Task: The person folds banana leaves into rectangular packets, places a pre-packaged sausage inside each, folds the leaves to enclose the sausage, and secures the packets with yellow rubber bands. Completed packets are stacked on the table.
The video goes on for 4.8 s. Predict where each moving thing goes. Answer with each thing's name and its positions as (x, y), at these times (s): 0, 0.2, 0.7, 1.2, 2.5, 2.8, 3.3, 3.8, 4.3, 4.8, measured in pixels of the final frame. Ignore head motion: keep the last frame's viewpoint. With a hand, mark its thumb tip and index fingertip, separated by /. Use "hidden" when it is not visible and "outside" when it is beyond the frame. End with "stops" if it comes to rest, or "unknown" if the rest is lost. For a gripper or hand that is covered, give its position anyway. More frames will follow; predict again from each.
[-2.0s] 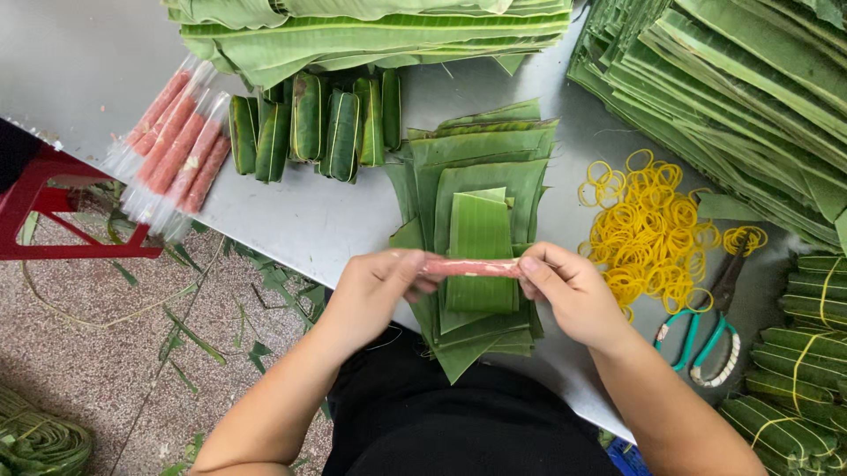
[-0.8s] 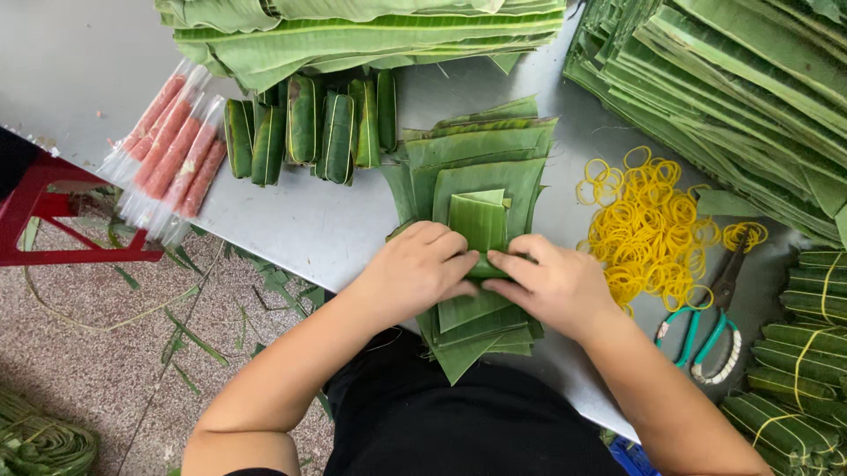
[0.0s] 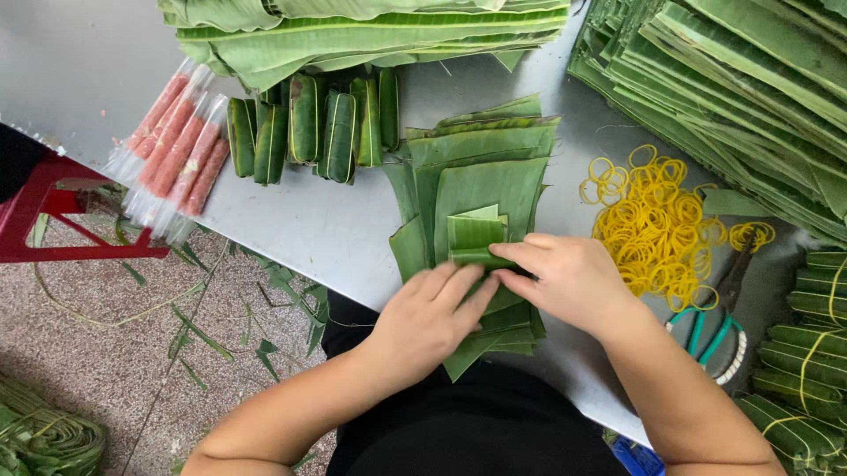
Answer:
narrow banana leaf strip: (476, 241) (476, 241) (471, 215) (488, 217) hidden hidden hidden hidden hidden hidden
banana leaf packet wrapper: (487, 205) (487, 205) (487, 205) (501, 193) (486, 167) (492, 223) (483, 258) (488, 261) (506, 315) (497, 293)
left hand: (472, 332)/(488, 281) (473, 323)/(486, 268) (484, 315)/(493, 276) (481, 236)/(482, 206) (472, 193)/(479, 132) (493, 231)/(490, 171) (477, 278)/(482, 201) (491, 313)/(482, 223) (461, 319)/(519, 272) (488, 345)/(488, 238)
right hand: (500, 276)/(498, 251) (520, 240)/(520, 225) (457, 322)/(451, 288) (500, 272)/(499, 243) (488, 194)/(488, 152) (504, 229)/(510, 167) (478, 312)/(479, 235) (485, 309)/(484, 241) (481, 320)/(476, 302) (506, 261)/(499, 231)

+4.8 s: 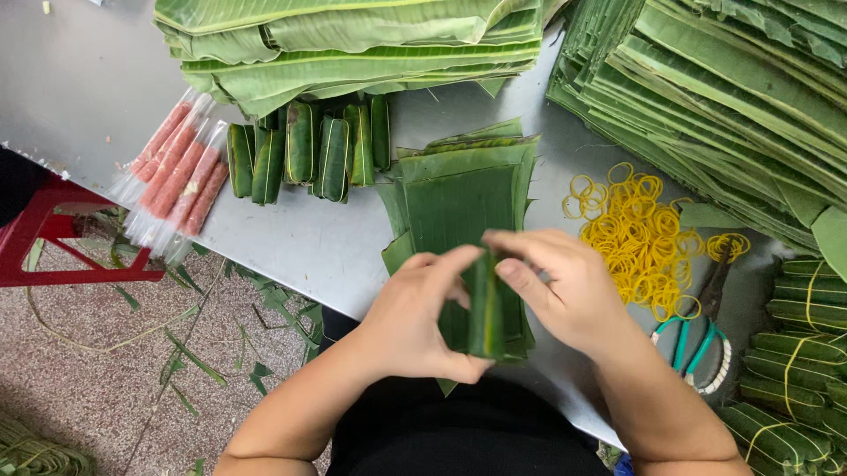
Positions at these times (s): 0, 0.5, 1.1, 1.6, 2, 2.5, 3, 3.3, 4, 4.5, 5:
banana leaf packet wrapper: (487, 304) (489, 292) (453, 278) (434, 259) (446, 253) (456, 311) (469, 285) (449, 332) (235, 165) stops
yellow rubber band: hidden hidden (488, 272) (449, 258) (451, 276) (475, 265) (490, 306) (452, 329) hidden hidden hidden
rectangular banana leaf sheet: (459, 218) (459, 218) (459, 218) (459, 218) (459, 218) (459, 218) (459, 218) (459, 218) (447, 246) (450, 210) (450, 250)
left hand: (481, 357)/(480, 253) (492, 335)/(489, 241) (456, 337)/(466, 228) (460, 311)/(434, 207) (427, 268)/(457, 215) (474, 332)/(424, 273) (484, 338)/(470, 225) (436, 388)/(463, 269) (252, 205)/(228, 150) (418, 255)/(413, 202) (455, 290)/(431, 230)
right hand: (497, 275)/(491, 246) (506, 246)/(488, 242) (513, 268)/(516, 263) (481, 324)/(481, 319) (455, 315)/(459, 301) (478, 279)/(461, 233) (490, 298)/(474, 249) (495, 291)/(475, 293) (491, 312)/(481, 290) (526, 309)/(536, 267) (478, 259)/(469, 221)

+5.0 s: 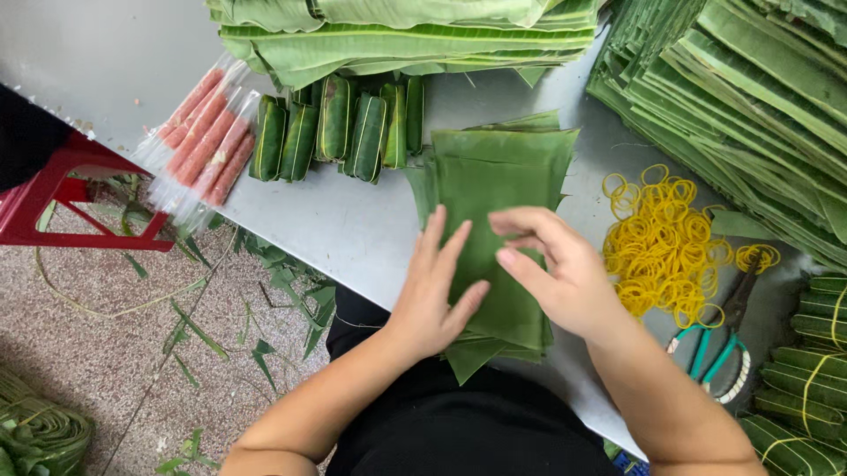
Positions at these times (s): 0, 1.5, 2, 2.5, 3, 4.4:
rectangular banana leaf sheet: (495, 241) (479, 227) stops
bundle of leaf packets: (359, 127) (494, 258) (481, 254) (433, 160) (480, 251) (342, 316)
left hand: (481, 282)/(464, 219) (496, 343)/(467, 185) (485, 321)/(459, 183) (437, 138)/(412, 100) (491, 332)/(440, 174) (392, 344)/(297, 300)
right hand: (510, 252)/(503, 213) (494, 330)/(537, 198) (480, 319)/(511, 172) (428, 173)/(478, 75) (483, 324)/(529, 170) (622, 206)/(620, 191)

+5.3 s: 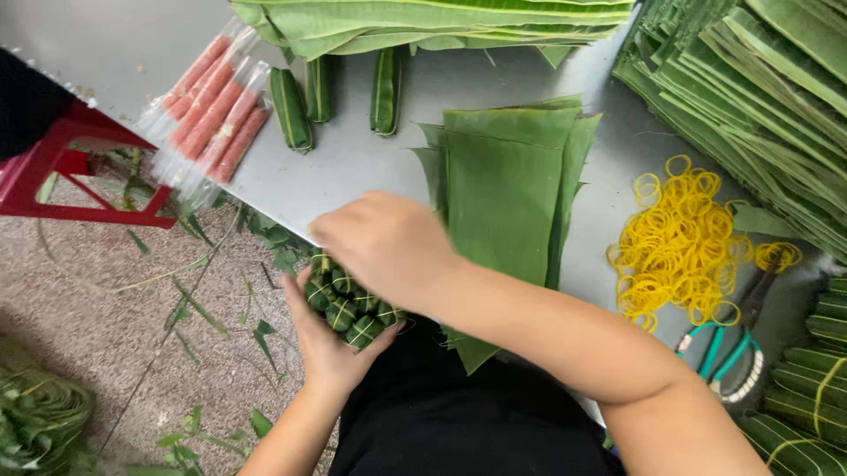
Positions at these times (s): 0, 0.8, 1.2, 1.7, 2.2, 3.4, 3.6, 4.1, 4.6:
bundle of leaf packets: (347, 301) (353, 280) (342, 299) (513, 241) (533, 244) (524, 241) (518, 239) (520, 245) (517, 253)
yellow rubber band: (322, 262) (330, 296) (388, 320) hidden hidden hidden hidden hidden hidden
left hand: (398, 322)/(281, 272) (405, 310)/(315, 265) (392, 317)/(297, 293) (508, 310)/(437, 192) (523, 289)/(549, 245) (511, 291)/(523, 186) (504, 293)/(516, 183) (503, 298)/(516, 195) (468, 233)/(504, 227)
right hand: (336, 250)/(335, 239) (382, 303)/(374, 294) (389, 265)/(372, 262) (574, 232)/(531, 199) (563, 302)/(558, 269) (541, 299)/(535, 250) (543, 292)/(518, 267) (526, 297)/(546, 253) (501, 293)/(539, 195)

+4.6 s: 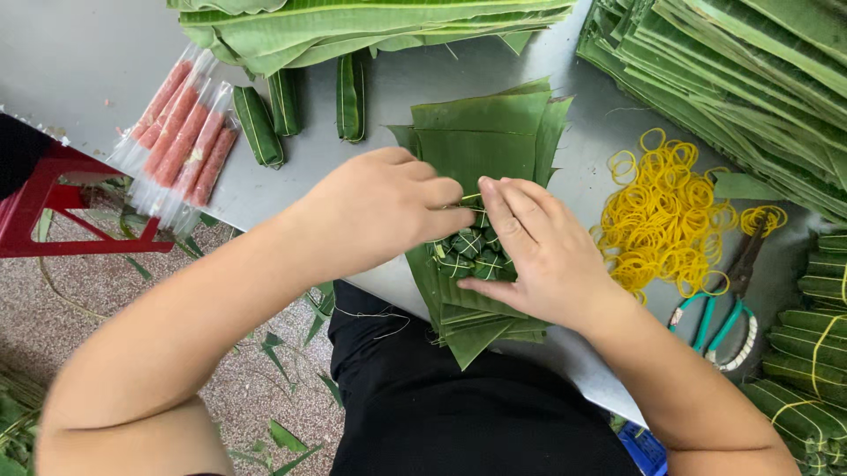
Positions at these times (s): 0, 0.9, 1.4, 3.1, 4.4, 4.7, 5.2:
light green banana leaf: hidden hidden hidden outside outside (488, 7) (403, 44)
left hand: (422, 227)/(457, 217) (466, 319)/(466, 199) (459, 290)/(456, 199) outside unknown
right hand: (467, 284)/(486, 182) (490, 301)/(506, 190) (480, 312)/(483, 200) (691, 343)/(705, 329) (532, 6)/outside outside (516, 45)/(505, 46)

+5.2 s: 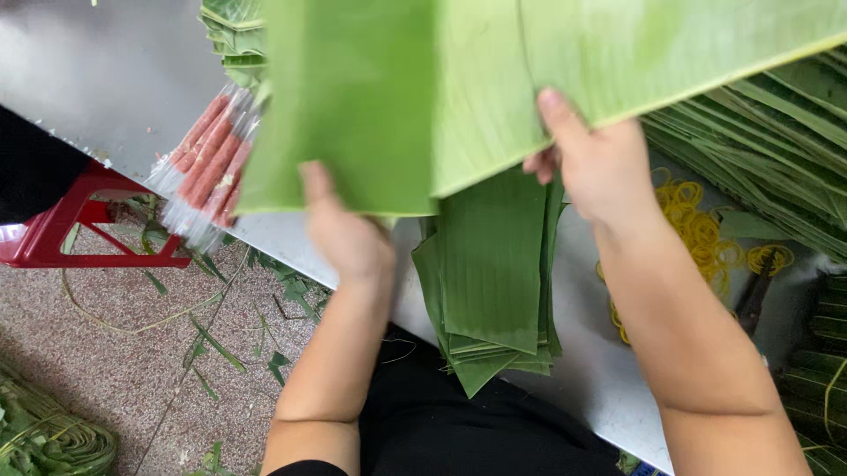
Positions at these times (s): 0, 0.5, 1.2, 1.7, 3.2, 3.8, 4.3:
light green banana leaf: (443, 93) (303, 142) (528, 214) (530, 224) (467, 354) (501, 344) (489, 257)
left hand: (307, 167)/(321, 136) (467, 262)/(470, 220) (472, 248)/(488, 239) (410, 216)/(440, 205) (434, 274)/(469, 276) (499, 351)/(483, 343) (328, 110)/(318, 114)
right hand: (548, 98)/(536, 97) (550, 149)/(483, 112) (534, 263)/(522, 242) (581, 270)/(590, 240) (463, 381)/(434, 336) (509, 310)/(526, 309) (489, 318)/(464, 296)

